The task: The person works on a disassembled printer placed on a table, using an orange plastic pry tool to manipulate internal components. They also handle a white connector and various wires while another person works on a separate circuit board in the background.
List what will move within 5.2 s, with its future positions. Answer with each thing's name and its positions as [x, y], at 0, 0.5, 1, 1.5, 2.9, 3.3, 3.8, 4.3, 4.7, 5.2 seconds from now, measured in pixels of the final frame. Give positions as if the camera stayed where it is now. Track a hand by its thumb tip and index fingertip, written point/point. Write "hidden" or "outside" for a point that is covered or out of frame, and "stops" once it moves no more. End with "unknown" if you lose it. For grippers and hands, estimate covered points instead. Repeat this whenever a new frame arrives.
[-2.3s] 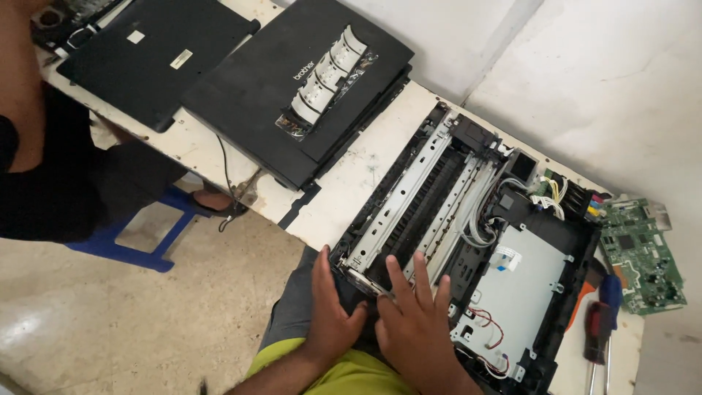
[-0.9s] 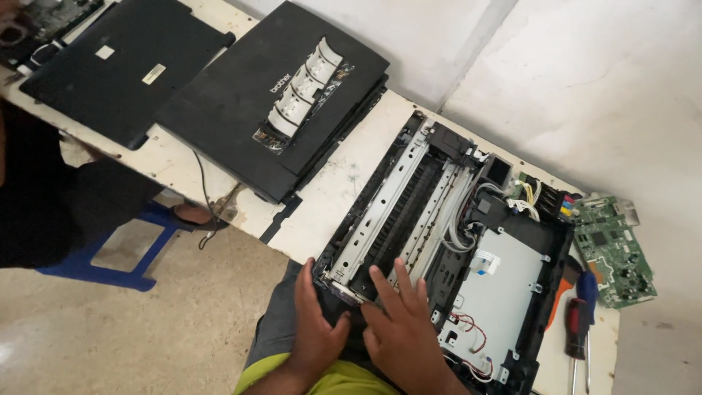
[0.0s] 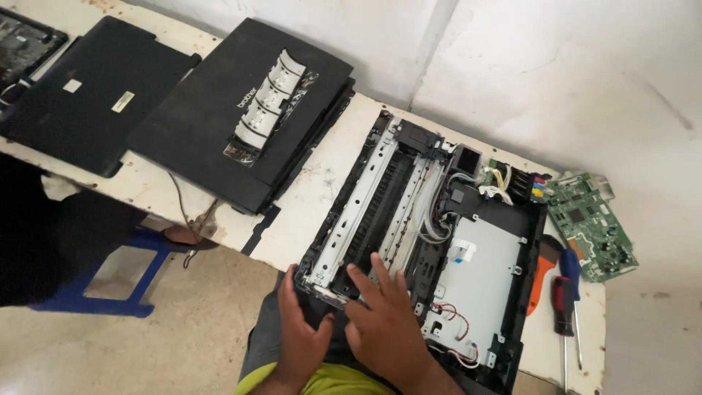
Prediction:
left hand: [328, 313]/[292, 268] [330, 315]/[291, 270] [330, 313]/[293, 270] [329, 311]/[293, 270] [327, 312]/[292, 271] [329, 311]/[293, 270] [327, 312]/[294, 269] [326, 310]/[295, 269] [332, 300]/[300, 264] [330, 296]/[300, 263]
right hand: [355, 321]/[357, 319] [353, 321]/[352, 312] [350, 315]/[347, 312] [353, 322]/[346, 312] [357, 319]/[350, 314] [354, 318]/[348, 311] [353, 317]/[352, 313] [355, 316]/[349, 312] [415, 156]/[432, 120] [410, 147]/[422, 124]

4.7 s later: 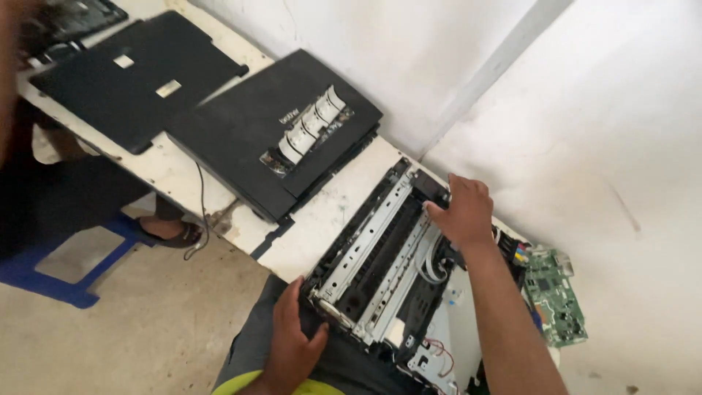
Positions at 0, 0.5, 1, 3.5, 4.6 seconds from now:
left hand: [326, 320]/[302, 279] [327, 316]/[302, 279] [327, 316]/[304, 279] [350, 265]/[353, 257] [267, 295]/[265, 277]
right hand: [427, 204]/[447, 177] [421, 196]/[433, 178] [420, 195]/[433, 179] [473, 391]/[469, 366] [553, 367]/[565, 359]

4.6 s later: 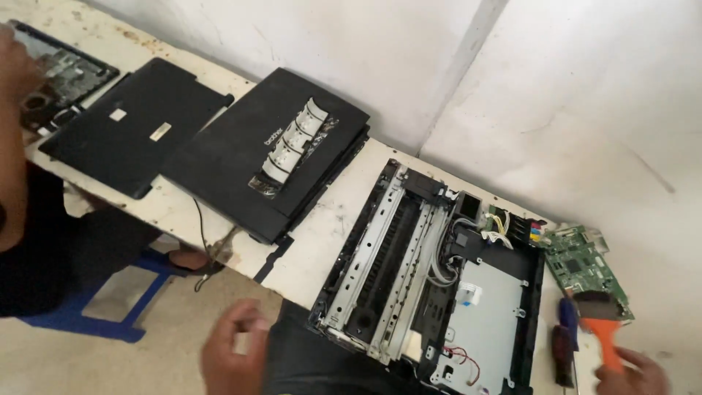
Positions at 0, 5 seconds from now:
left hand: [265, 324]/[263, 305] [318, 267]/[329, 258]

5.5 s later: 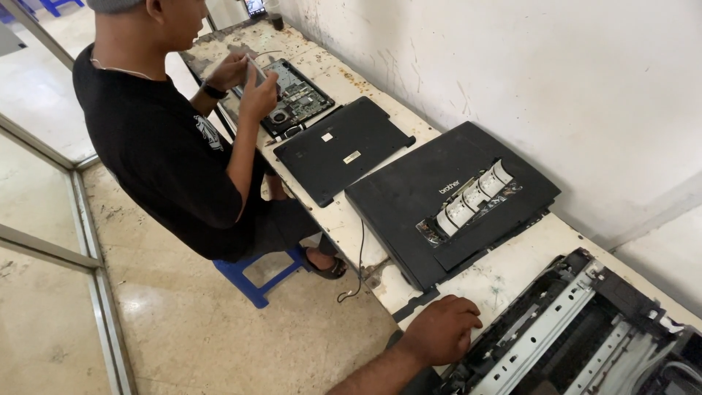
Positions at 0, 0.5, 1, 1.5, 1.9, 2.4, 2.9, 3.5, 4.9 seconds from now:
orange-handled brush: hidden outside outside outside outside [592, 350] [578, 319] [592, 251] [580, 377]

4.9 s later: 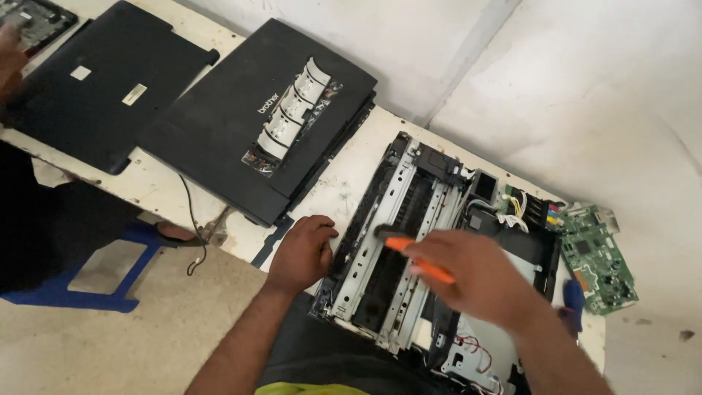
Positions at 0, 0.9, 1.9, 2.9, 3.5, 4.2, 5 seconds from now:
orange-handled brush: [408, 249] [413, 296] [425, 228] [428, 231] [429, 221] [434, 243] [422, 247]
right hand: [410, 277]/[398, 259] [408, 301]/[402, 305] [416, 235]/[419, 241] [415, 234]/[425, 239] [423, 223]/[429, 230] [428, 237]/[432, 245] [415, 244]/[420, 252]

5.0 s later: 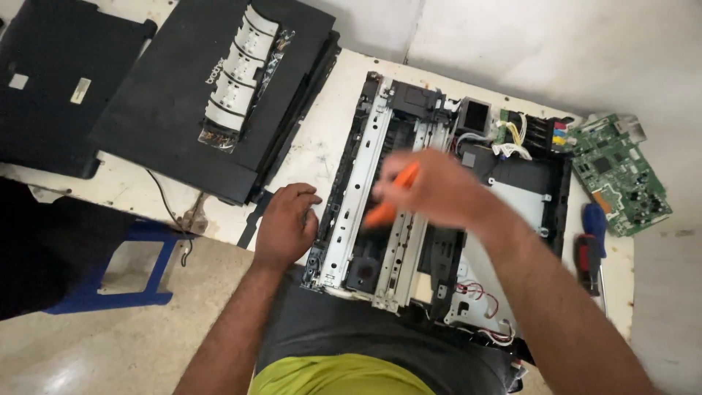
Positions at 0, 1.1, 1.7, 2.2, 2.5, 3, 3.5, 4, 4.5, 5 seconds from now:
orange-handled brush: [391, 200] [401, 225] [384, 241] [405, 179] [386, 207] [396, 183] [390, 236] [406, 144] [629, 160] [600, 278]
left hand: [309, 210]/[318, 203] [303, 211]/[316, 201] [308, 212]/[317, 201] [306, 214]/[313, 200] [306, 216]/[316, 204] [307, 212]/[314, 198] [309, 210]/[318, 203] [307, 215]/[316, 201] [311, 209]/[319, 200] [360, 184]/[343, 196]
right hand: [381, 198]/[391, 205] [396, 230]/[398, 240] [366, 241]/[385, 248] [380, 219]/[388, 221] [374, 210]/[388, 224] [375, 195]/[390, 203] [381, 230]/[374, 228] [393, 170]/[406, 180] [641, 147]/[612, 174] [581, 257]/[558, 277]

